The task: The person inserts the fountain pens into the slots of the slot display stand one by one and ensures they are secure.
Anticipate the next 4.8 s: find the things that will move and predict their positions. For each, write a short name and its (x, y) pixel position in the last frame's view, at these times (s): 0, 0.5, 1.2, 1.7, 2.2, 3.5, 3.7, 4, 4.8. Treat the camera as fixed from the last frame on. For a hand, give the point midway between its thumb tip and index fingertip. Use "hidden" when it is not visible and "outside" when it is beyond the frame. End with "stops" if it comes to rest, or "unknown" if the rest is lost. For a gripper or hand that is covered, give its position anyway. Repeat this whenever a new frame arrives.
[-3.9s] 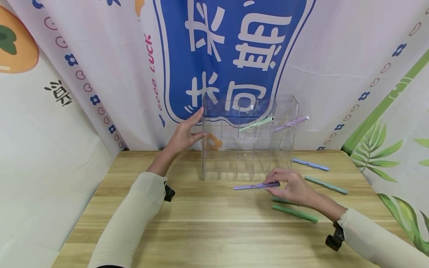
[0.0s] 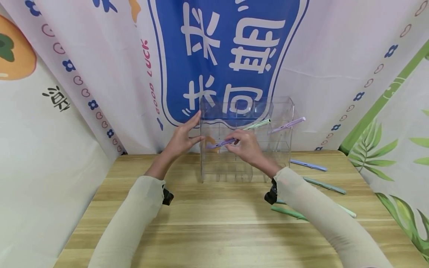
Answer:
right hand: (220, 142) (217, 143) (215, 145) (216, 145) (222, 142) (256, 170) (263, 174) (273, 182) (288, 201)

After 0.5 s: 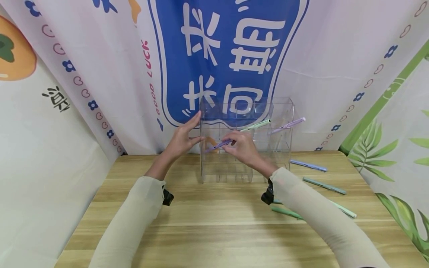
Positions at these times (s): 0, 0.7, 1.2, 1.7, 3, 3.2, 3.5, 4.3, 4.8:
teal fountain pen: (278, 203) (278, 203) (278, 203) (278, 203) (278, 203) (278, 203) (278, 203) (278, 203) (294, 198)
right hand: (217, 144) (215, 146) (216, 145) (223, 143) (256, 170) (263, 175) (273, 183) (288, 202) (290, 205)

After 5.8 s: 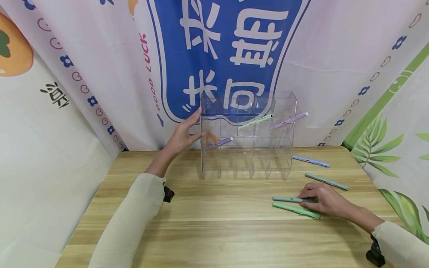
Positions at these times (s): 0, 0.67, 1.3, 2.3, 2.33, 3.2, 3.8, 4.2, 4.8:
teal fountain pen: (295, 199) (294, 199) (294, 198) (295, 186) (295, 186) (286, 159) (276, 146) (270, 140) (262, 139)
right hand: (293, 202) (293, 199) (293, 199) (296, 189) (296, 188) (289, 162) (279, 148) (273, 142) (263, 139)

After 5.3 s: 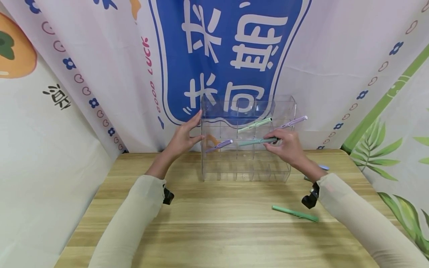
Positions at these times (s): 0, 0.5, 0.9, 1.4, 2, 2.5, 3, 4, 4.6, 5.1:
right hand: (259, 141) (254, 143) (252, 144) (252, 145) (265, 144) (274, 154) (284, 172) (293, 209) (293, 218) (295, 216)

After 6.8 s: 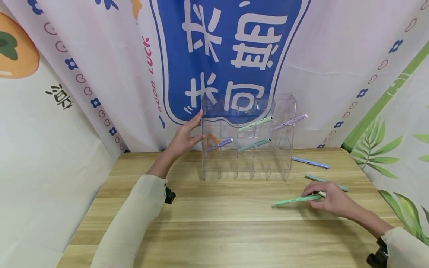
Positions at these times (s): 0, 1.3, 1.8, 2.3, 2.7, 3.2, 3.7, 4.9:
bright green fountain pen: (298, 199) (305, 154) (304, 143) (299, 140) (293, 140) (294, 138) (293, 141) (288, 144)
right hand: (298, 199) (307, 158) (305, 147) (298, 142) (293, 142) (294, 140) (292, 142) (286, 143)

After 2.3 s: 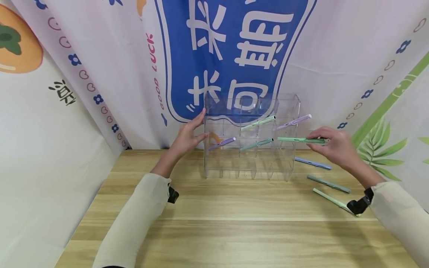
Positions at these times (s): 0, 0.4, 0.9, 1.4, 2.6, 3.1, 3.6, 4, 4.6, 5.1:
bright green fountain pen: (302, 140) (296, 141) (297, 139) (296, 141) (291, 145) stops
right hand: (301, 142) (296, 142) (297, 140) (295, 142) (289, 143) (290, 141) (299, 142) (309, 149) (318, 167) (326, 182)

